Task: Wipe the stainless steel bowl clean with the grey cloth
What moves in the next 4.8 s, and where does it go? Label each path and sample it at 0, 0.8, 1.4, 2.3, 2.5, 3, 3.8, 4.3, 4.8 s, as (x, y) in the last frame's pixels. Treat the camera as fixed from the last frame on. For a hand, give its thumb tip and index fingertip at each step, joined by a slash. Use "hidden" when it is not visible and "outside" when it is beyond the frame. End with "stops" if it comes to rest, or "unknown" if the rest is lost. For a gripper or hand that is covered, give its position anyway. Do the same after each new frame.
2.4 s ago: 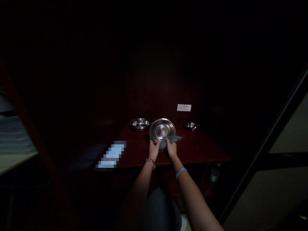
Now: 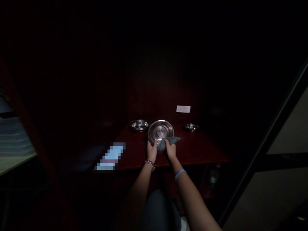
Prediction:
left hand: (156, 140)/(154, 137) (159, 141)/(156, 137) (153, 138)/(152, 137) (154, 138)/(155, 136) (158, 140)/(155, 136) (159, 141)/(155, 136) (158, 140)/(152, 136) (159, 141)/(154, 135) (150, 137)/(152, 135)

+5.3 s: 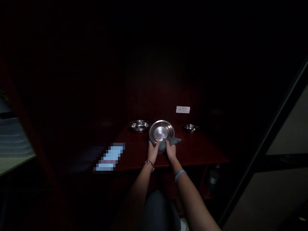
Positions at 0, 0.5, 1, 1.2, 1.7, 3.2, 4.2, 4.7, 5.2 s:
left hand: (159, 140)/(154, 136) (159, 142)/(157, 139) (158, 142)/(158, 139) (156, 141)/(156, 138) (153, 139)/(153, 137) (158, 142)/(157, 139) (156, 141)/(155, 137) (159, 142)/(153, 136) (159, 142)/(153, 136)

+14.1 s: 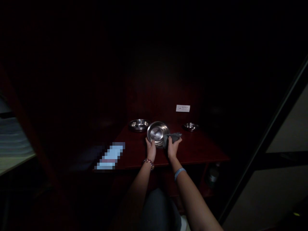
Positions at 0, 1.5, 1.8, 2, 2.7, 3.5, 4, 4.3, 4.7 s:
grey cloth: (171, 139) (164, 135) (160, 137) (158, 137) (163, 137) (159, 137) (160, 137) (159, 137) (161, 137)
left hand: (154, 139)/(149, 134) (156, 137)/(158, 135) (153, 137)/(154, 134) stops
right hand: (171, 137)/(177, 136) (158, 143)/(158, 134) (156, 143)/(154, 137) (157, 143)/(153, 140) (160, 141)/(160, 140) (155, 144)/(154, 136) (159, 141)/(157, 138) (157, 142)/(156, 138) (159, 141)/(158, 136)

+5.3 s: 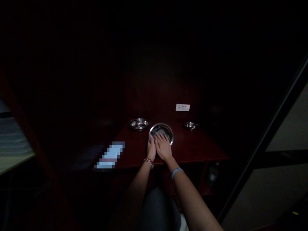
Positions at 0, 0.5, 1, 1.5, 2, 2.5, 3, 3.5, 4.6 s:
stainless steel bowl: (161, 135) (163, 135) (160, 134) (155, 134) (153, 133) (150, 132) (152, 132) (155, 132) (161, 133)
grey cloth: (160, 134) (163, 133) (161, 133) (156, 136) (153, 142) (153, 141) (152, 142) (153, 141) (169, 140)
left hand: (151, 136)/(154, 134) (154, 136)/(157, 134) (151, 136)/(153, 133) (147, 136)/(148, 132) unknown
right hand: (156, 142)/(154, 135) (156, 141)/(160, 133) (159, 139)/(163, 133) (157, 142)/(156, 139) (152, 148)/(153, 145) (153, 146)/(152, 142) (153, 148)/(152, 142) (153, 148)/(151, 141) (172, 136)/(172, 131)

